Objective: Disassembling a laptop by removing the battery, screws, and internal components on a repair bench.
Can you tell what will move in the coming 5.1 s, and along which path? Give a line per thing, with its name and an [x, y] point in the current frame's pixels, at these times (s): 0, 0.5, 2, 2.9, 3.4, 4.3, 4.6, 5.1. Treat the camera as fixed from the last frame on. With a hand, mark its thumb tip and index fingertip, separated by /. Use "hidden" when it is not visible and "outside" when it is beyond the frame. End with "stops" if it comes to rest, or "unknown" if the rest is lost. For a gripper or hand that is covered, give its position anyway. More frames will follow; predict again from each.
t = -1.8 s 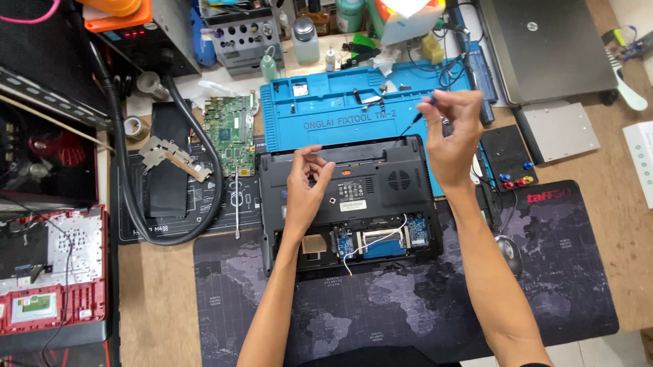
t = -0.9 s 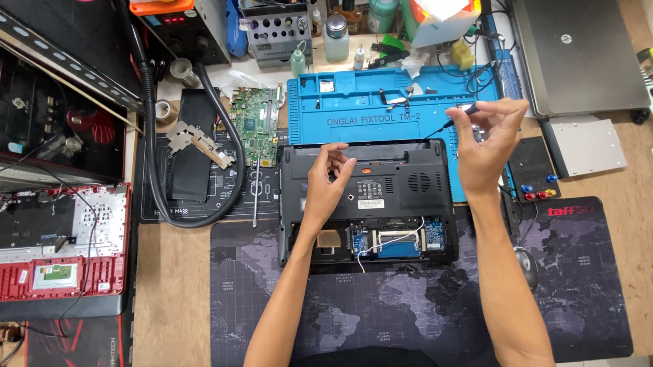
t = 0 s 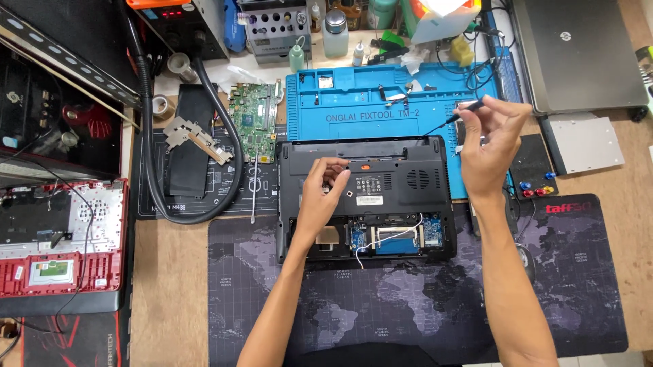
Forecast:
black laptop: [365, 201] [364, 203] [369, 172] stops
black screwdriver with blue cap: [453, 118] [489, 206] [452, 185] [428, 175] [428, 175] [447, 174] [393, 195] [380, 204]
small wireless card with white label: [325, 82] [325, 82] [325, 82] hidden hidden [337, 125] [335, 178] [328, 203]
left hand: [347, 173]/[347, 164] [289, 193]/[279, 180] [314, 110]/[311, 105] [325, 82]/[325, 80] [322, 82]/[325, 68] [338, 124]/[342, 115] [332, 178]/[336, 170] [323, 204]/[326, 196]
right hand: [468, 106]/[487, 102] [508, 153]/[492, 167] [474, 154]/[449, 170] [459, 148]/[442, 154] [460, 148]/[443, 155] [463, 146]/[444, 158] [370, 194]/[374, 190] [360, 212]/[356, 201]

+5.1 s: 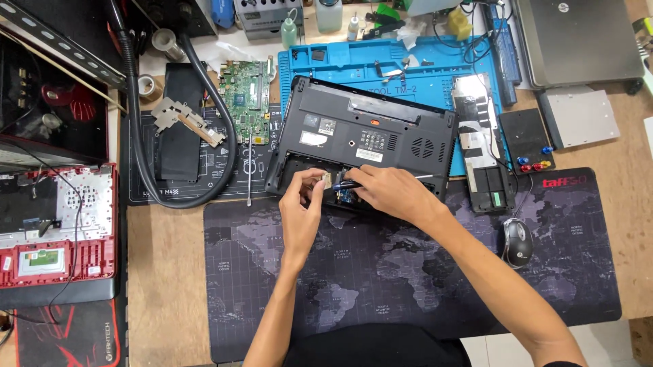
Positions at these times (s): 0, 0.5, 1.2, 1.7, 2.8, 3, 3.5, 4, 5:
black screwdriver with blue cap: [380, 181] [393, 159] [393, 162] [393, 162] [390, 163] [395, 163] [392, 143] [390, 137] [390, 134]
small wireless card with white label: [326, 180] [345, 187] stops
left hand: [322, 181]/[325, 173] [343, 188]/[339, 180] [346, 187]/[348, 180] [346, 186]/[348, 180] [346, 188]/[348, 183] [343, 189]/[348, 180] [313, 141]/[317, 137] [294, 62]/[302, 56] [294, 60]/[300, 55]
right hand: [359, 190]/[355, 179] [367, 167]/[369, 159] [367, 165]/[369, 162] [367, 165]/[369, 162] [366, 167]/[367, 163] [377, 167]/[368, 159] [381, 146]/[370, 143] stops

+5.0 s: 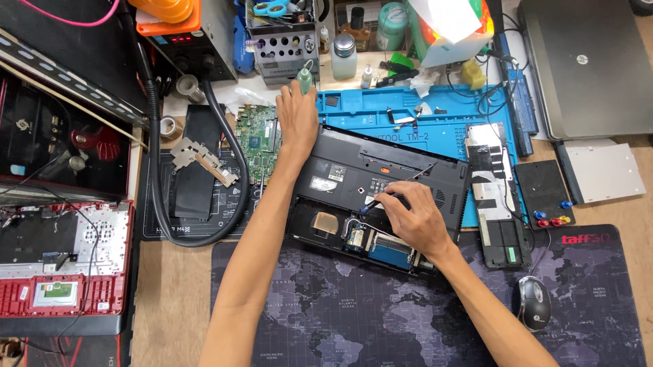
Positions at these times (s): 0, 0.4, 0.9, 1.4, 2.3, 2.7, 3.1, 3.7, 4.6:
black screwdriver with blue cap: [398, 188] [397, 187] [400, 189] [439, 195] [415, 231] [416, 226] [395, 250] [379, 244] [416, 233]
left hand: [306, 105]/[313, 102] [311, 100]/[315, 102] [321, 101]/[322, 104] [327, 197]/[326, 199] [326, 212]/[327, 210] [319, 220]/[317, 190] [351, 237]/[356, 196] [350, 237]/[351, 198] [354, 241]/[354, 237]
right hand: [384, 199]/[378, 196] [383, 199]/[380, 196] [386, 196]/[383, 197] [443, 198]/[461, 198] [430, 235]/[448, 232] [427, 228]/[455, 218] [394, 253]/[426, 250] [373, 249]/[393, 242] [425, 232]/[475, 225]

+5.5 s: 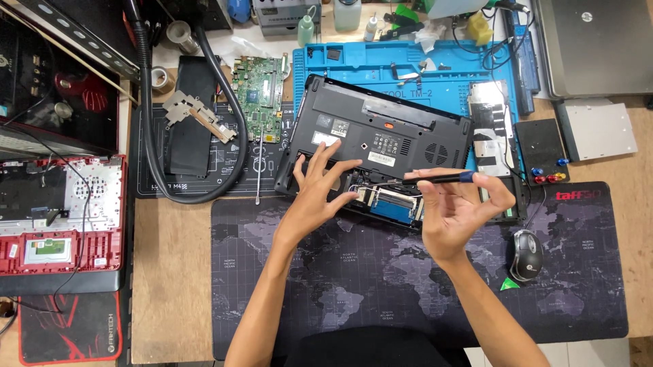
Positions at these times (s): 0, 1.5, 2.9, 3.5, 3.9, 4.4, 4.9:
black laptop: [379, 154] [379, 154] [379, 154] [381, 157] [378, 169] stops
black screwdriver with blue cap: [426, 179] [369, 197] [438, 172] [443, 191] [448, 187] [447, 172] [469, 145]
left hand: [360, 195]/[362, 165] [355, 191]/[359, 160] [318, 159]/[307, 142] [315, 144]/[298, 127] [302, 158]/[295, 146] [312, 188]/[304, 174] [319, 203]/[307, 180]
right hand: [422, 180]/[474, 177] [360, 199]/[369, 197] [428, 174]/[421, 174] [444, 172]/[436, 189] [451, 163]/[443, 183] [445, 145]/[440, 165] [480, 122]/[464, 142]

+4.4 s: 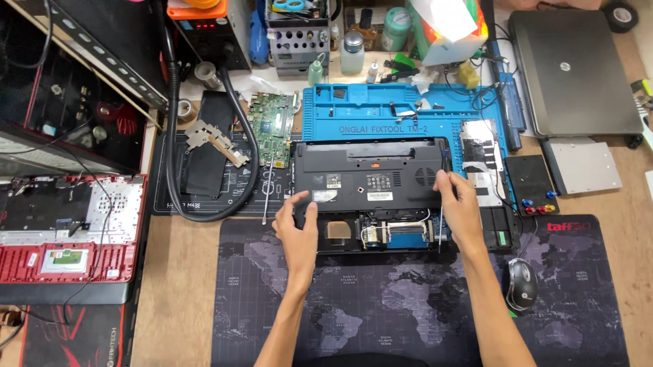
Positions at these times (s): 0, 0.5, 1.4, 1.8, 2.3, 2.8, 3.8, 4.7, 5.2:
black screwdriver with blue cap: [442, 199] [460, 174] [420, 161] [423, 160] [422, 161] [424, 158] [417, 162] [419, 163] [403, 164]
left hand: [316, 208]/[309, 196] [322, 222]/[312, 201] [317, 93]/[317, 91] [314, 94]/[317, 87] [315, 91]/[318, 86] [325, 96]/[326, 95] [298, 129]/[299, 123] [298, 130]/[297, 133] [338, 174]/[337, 171]
right hand: [439, 173]/[435, 193] [469, 154]/[455, 171] [431, 152]/[427, 155] [430, 152]/[426, 155] [431, 152]/[426, 155] [434, 151]/[428, 152] [438, 158]/[433, 156] [433, 158]/[429, 158] [423, 160]/[424, 154]

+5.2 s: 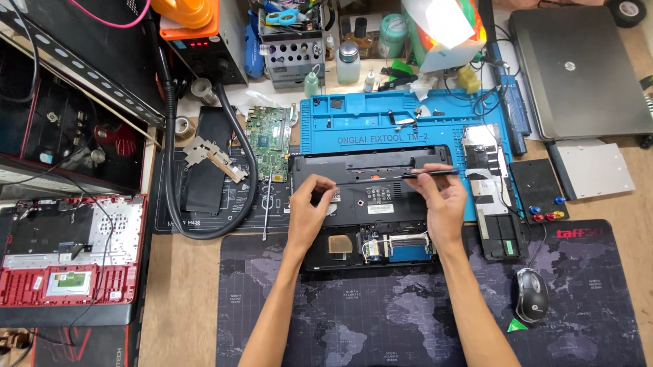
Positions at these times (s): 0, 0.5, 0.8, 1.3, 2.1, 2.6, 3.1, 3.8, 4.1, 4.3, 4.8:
black screwdriver with blue cap: [402, 176] [395, 178] [394, 179] [398, 180] [304, 141] [275, 138] [275, 134] [267, 134] [271, 134] [271, 134] [274, 139]
left hand: [336, 189]/[335, 187] [338, 193]/[346, 184] [336, 195]/[352, 189] [320, 181]/[323, 170] [295, 185]/[275, 158] stops
right hand: [423, 172]/[424, 166] [414, 173]/[417, 166] [414, 174]/[417, 168] [417, 175]/[438, 154] [307, 141]/[319, 120] [273, 140]/[277, 119] [270, 129]/[278, 113] [263, 127]/[262, 114] [268, 124]/[266, 114] [267, 123]/[267, 112] [262, 133]/[269, 120]

